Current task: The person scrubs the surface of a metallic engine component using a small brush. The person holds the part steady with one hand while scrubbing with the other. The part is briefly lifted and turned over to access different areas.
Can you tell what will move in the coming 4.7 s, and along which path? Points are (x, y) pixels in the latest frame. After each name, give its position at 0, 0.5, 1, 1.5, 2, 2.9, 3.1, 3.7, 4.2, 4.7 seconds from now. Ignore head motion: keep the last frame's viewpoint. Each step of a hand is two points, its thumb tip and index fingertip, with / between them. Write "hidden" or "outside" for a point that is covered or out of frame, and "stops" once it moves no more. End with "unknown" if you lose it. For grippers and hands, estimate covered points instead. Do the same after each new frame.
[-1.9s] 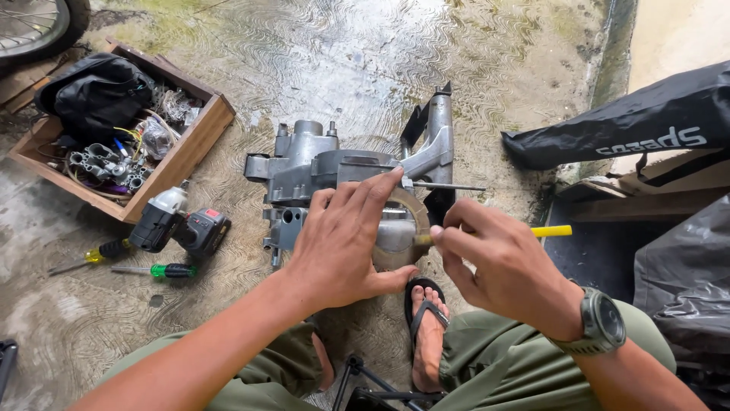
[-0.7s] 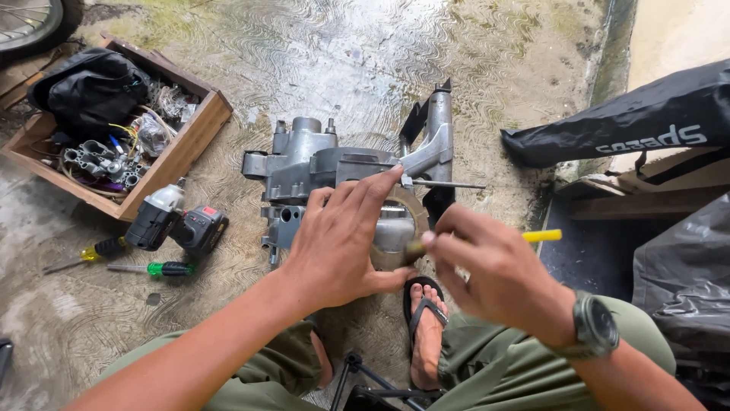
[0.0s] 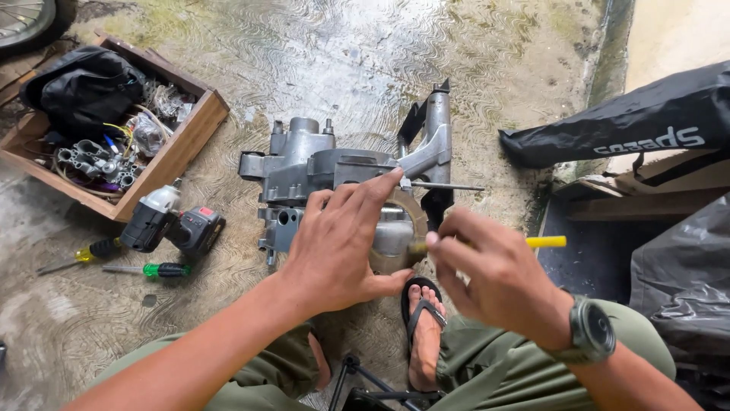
small yellow-handled brush: (487, 244) (493, 236) (490, 238) (483, 247) (479, 248) (480, 245) (490, 237) (485, 243) (497, 231) (489, 223)
right hand: (431, 252)/(435, 253) (442, 242)/(442, 242) (438, 245)/(438, 249) (431, 258)/(436, 261) (427, 258)/(435, 261) (425, 256)/(428, 256) (439, 244)/(441, 249) (434, 254)/(431, 248) (447, 237)/(442, 232) (436, 242)/(429, 243)

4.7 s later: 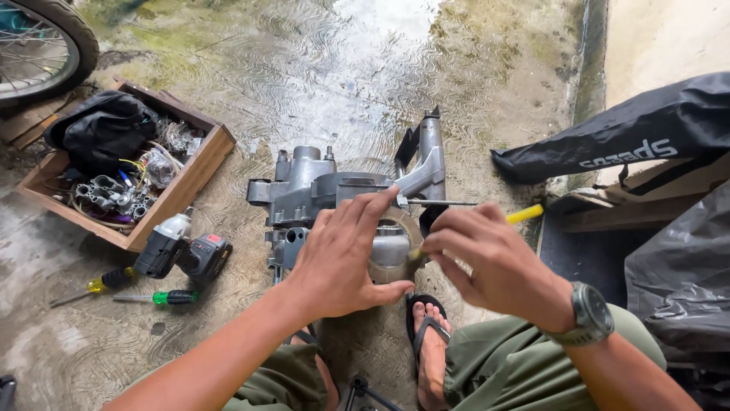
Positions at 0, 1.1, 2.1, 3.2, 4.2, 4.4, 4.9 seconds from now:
small yellow-handled brush: (477, 232) (467, 229) (472, 219) (459, 213) (452, 213) (456, 212) (464, 207)
right hand: (431, 251)/(424, 252) (447, 246)/(415, 255) (450, 246)/(421, 243) (427, 261)/(415, 256) (423, 264)/(416, 264) (432, 259)/(420, 264) (436, 251)/(426, 255)

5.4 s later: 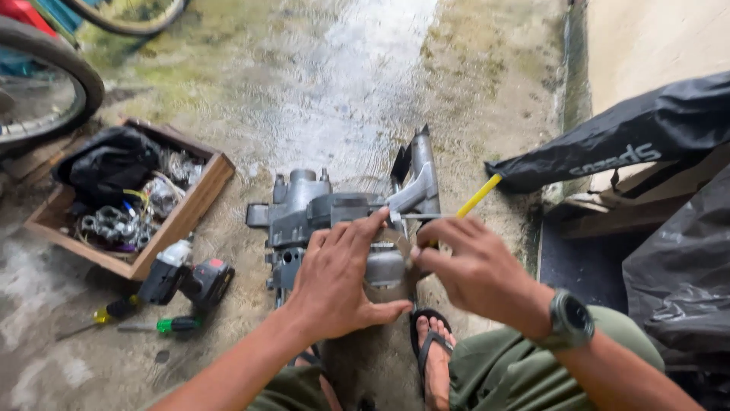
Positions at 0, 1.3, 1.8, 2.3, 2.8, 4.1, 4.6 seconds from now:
small yellow-handled brush: (454, 220) (439, 229) (439, 238) (439, 242) (436, 248) (442, 243) (445, 242)
right hand: (439, 254)/(417, 261) (420, 264)/(406, 272) (419, 276)/(403, 280) (422, 282)/(406, 287) (417, 288)/(407, 294) (428, 284)/(410, 288) (423, 281)/(412, 286)

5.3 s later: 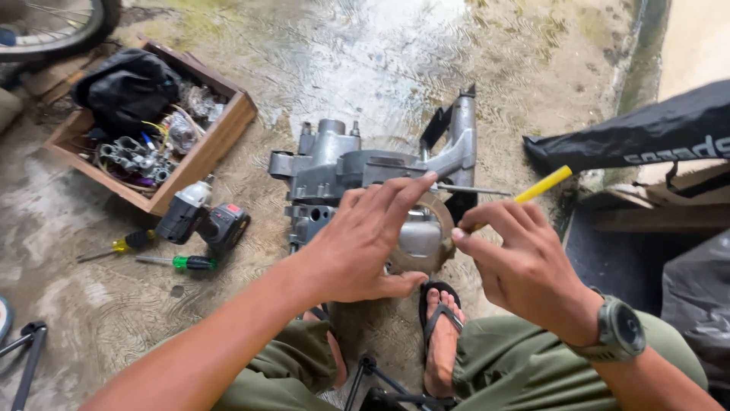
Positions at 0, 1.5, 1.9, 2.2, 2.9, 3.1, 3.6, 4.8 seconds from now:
small yellow-handled brush: (508, 207) (503, 212) (489, 227) (492, 224) (505, 212) (505, 211) (505, 213) (505, 197)
left hand: (424, 278)/(433, 177) (433, 289)/(413, 177) (428, 287)/(412, 176) (427, 288)/(413, 174) (430, 291)/(411, 174) (430, 293)/(411, 174) (431, 286)/(413, 175) (431, 283)/(420, 181)
right hand: (473, 243)/(459, 240) (465, 245)/(457, 247) (453, 268)/(443, 272) (463, 265)/(444, 265) (470, 245)/(455, 246) (472, 246)/(458, 247) (470, 248)/(451, 249) (472, 221)/(459, 220)

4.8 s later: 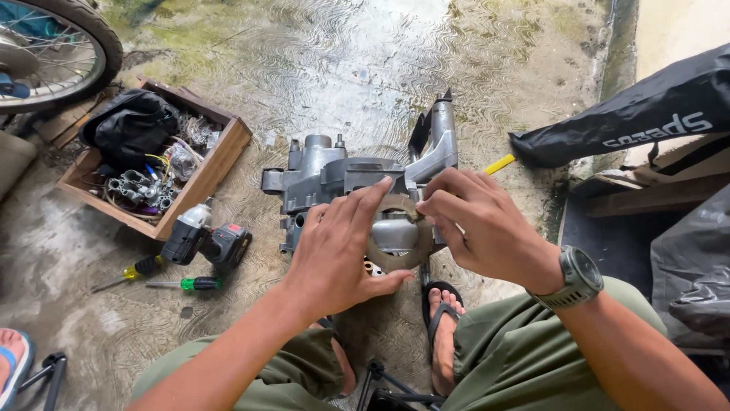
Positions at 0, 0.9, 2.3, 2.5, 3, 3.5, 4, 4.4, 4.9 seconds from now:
small yellow-handled brush: (462, 187) (467, 192) (466, 197) (454, 213) (446, 219) (465, 201) (482, 182) (485, 183) (472, 200)
left hand: (409, 276)/(386, 181) (394, 278)/(371, 172) (393, 274)/(370, 192) (394, 278)/(370, 191) (394, 279)/(372, 191) (395, 280)/(371, 191) (396, 277)/(373, 191) (392, 275)/(380, 192) (417, 272)/(385, 181)
right hand: (435, 213)/(424, 213) (433, 229)/(424, 230) (432, 237)/(425, 238) (428, 252)/(413, 255) (405, 272)/(411, 266) (433, 240)/(417, 242) (452, 213)/(439, 212) (456, 212)/(443, 209) (440, 230)/(424, 226)

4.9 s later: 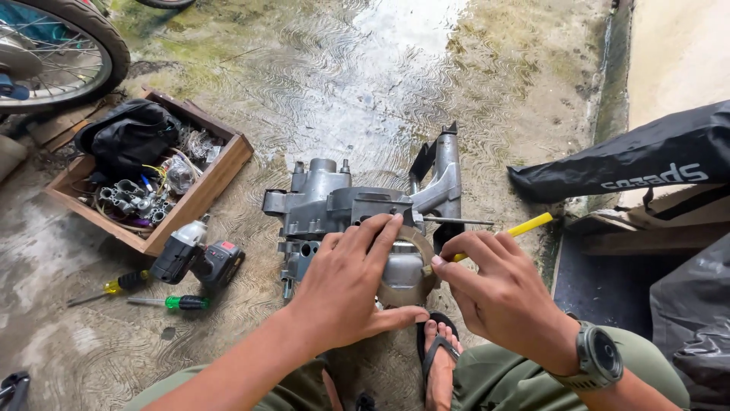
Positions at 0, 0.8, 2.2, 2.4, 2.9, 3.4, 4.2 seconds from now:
small yellow-handled brush: (487, 243) (483, 250) (491, 251) (479, 270) (476, 270) (481, 259) (475, 274)
left hand: (426, 313)/(397, 217) (430, 311)/(402, 210) (430, 315)/(401, 210) (422, 314)/(401, 210) (427, 318)/(402, 211) (421, 319)/(403, 215) (419, 327)/(406, 214)
right hand: (452, 272)/(436, 267) (446, 281)/(432, 277) (455, 273)/(439, 272) (439, 297)/(428, 296) (435, 294)/(427, 295) (442, 275)/(431, 279) (430, 292)/(422, 284)

